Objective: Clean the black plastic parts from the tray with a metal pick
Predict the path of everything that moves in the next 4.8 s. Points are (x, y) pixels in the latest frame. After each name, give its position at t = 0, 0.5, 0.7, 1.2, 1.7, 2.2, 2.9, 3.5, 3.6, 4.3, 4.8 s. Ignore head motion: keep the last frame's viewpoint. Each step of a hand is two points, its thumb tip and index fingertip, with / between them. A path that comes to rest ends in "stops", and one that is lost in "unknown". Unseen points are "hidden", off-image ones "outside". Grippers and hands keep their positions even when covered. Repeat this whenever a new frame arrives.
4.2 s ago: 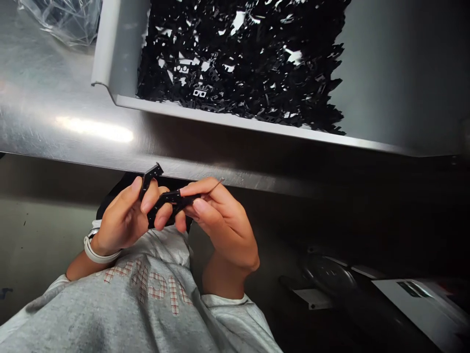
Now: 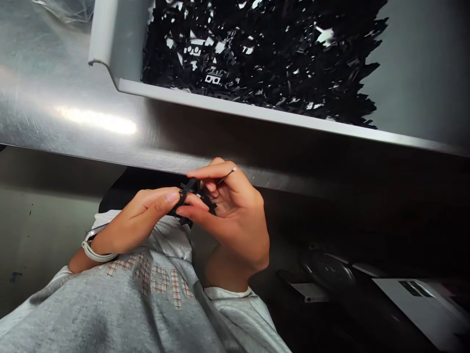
thin metal pick: (227, 176) (227, 178) (230, 179) (229, 187) (242, 192) (227, 190) (224, 195) (226, 201) (227, 201) (230, 195) (227, 200)
bunch of black plastic parts: (191, 196) (191, 202) (189, 202) (203, 208) (194, 210) (200, 216) (196, 218) (195, 219) (196, 219) (191, 207) (192, 216)
left hand: (180, 193)/(209, 210) (181, 190)/(205, 210) (179, 190)/(204, 206) (193, 239)/(225, 224) (181, 247)/(202, 234) (187, 233)/(200, 232) (186, 233)/(199, 234) (185, 235)/(192, 237) (186, 237)/(190, 242) (176, 201)/(184, 209) (177, 201)/(172, 196)
right hand: (169, 207)/(186, 180) (180, 194)/(186, 181) (195, 185)/(188, 178) (216, 191)/(201, 184) (222, 196)/(204, 198) (214, 192)/(195, 208) (207, 193)/(188, 193) (199, 204)/(187, 197) (200, 201)/(189, 197) (202, 197)/(196, 198) (202, 203)/(193, 205)

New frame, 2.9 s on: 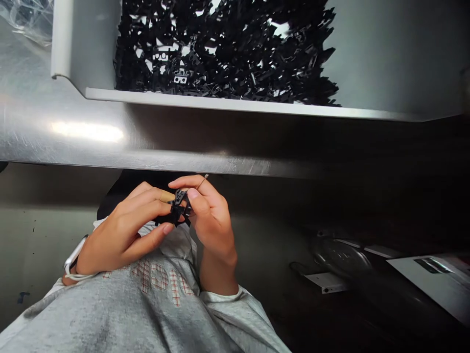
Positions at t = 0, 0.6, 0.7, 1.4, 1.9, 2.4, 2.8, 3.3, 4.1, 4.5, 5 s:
thin metal pick: (201, 183) (203, 189) (204, 189) (208, 184) (206, 188) (182, 207) (183, 201) (205, 196) (217, 194) (227, 211) (173, 255)
bunch of black plastic parts: (178, 208) (177, 209) (178, 209) (174, 199) (176, 208) (157, 209) (162, 209) (165, 197) (166, 194) (163, 188) (161, 188)
left hand: (171, 224)/(182, 222) (169, 225)/(176, 227) (169, 227)/(175, 232) (158, 194)/(168, 202) (160, 194)/(157, 192) (154, 171)/(186, 181) (169, 183)/(188, 192) (173, 194)/(191, 180) (162, 184)/(184, 180) (151, 176)/(175, 157) (144, 174)/(167, 153)
right hand: (185, 183)/(169, 186) (178, 194)/(169, 190) (179, 192)/(171, 190) (183, 188)/(179, 190) (182, 193)/(177, 198) (157, 205)/(150, 212) (161, 196)/(156, 191) (185, 194)/(173, 199) (190, 186)/(182, 181) (181, 203)/(182, 191) (142, 224)/(153, 214)

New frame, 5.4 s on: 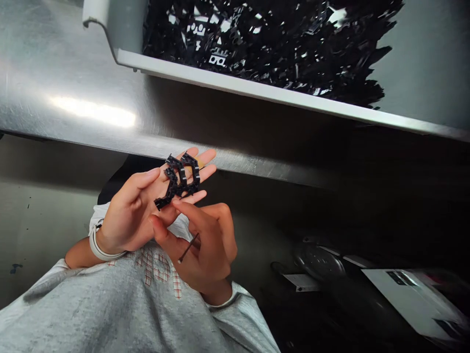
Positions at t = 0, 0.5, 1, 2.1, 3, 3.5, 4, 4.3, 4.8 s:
thin metal pick: (189, 248) (180, 245) (183, 242) (198, 229) (211, 220) (213, 219) (221, 222) (216, 229) (221, 231)
left hand: (167, 165)/(189, 140) (173, 166)/(187, 142) (185, 172)/(205, 154) (182, 177)/(197, 145) (177, 172)/(186, 144) (177, 173)/(191, 148) (169, 174)/(184, 144) (158, 160)/(194, 148) (156, 154)/(198, 152)
right hand: (156, 215)/(171, 204) (158, 207)/(168, 203) (164, 202)/(164, 197) (178, 193)/(181, 187) (182, 196)/(194, 180) (181, 191)/(192, 180) (189, 193)/(198, 182) (186, 199)/(194, 182) (187, 198)/(195, 180)

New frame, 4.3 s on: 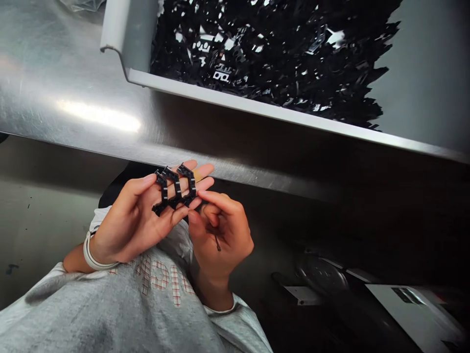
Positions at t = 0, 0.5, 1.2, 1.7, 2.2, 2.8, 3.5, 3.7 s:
thin metal pick: (217, 240) (221, 243) (241, 216) (216, 233) (196, 213) (191, 211) (210, 215) (215, 223)
bunch of black plastic parts: (175, 187) (179, 188) (81, 130) hidden hidden hidden hidden hidden
left hand: (162, 170)/(197, 159) (160, 164)/(201, 163) (63, 123)/(84, 99) unknown
right hand: (187, 208)/(196, 193) (188, 207)/(197, 191) (205, 191)/(199, 187) (223, 191)/(203, 189) (171, 204)/(167, 199) (176, 202)/(173, 201) (196, 207)/(186, 212) (201, 214)/(191, 220)

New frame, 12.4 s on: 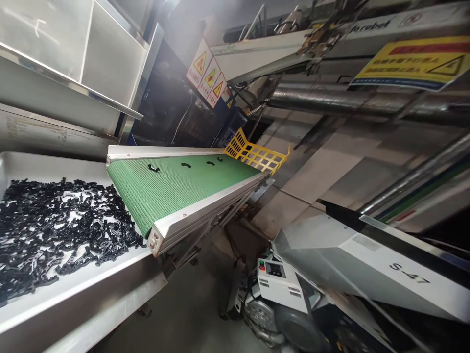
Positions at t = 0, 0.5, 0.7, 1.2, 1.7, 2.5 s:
thin metal pick: hidden hidden hidden hidden outside (80, 321)

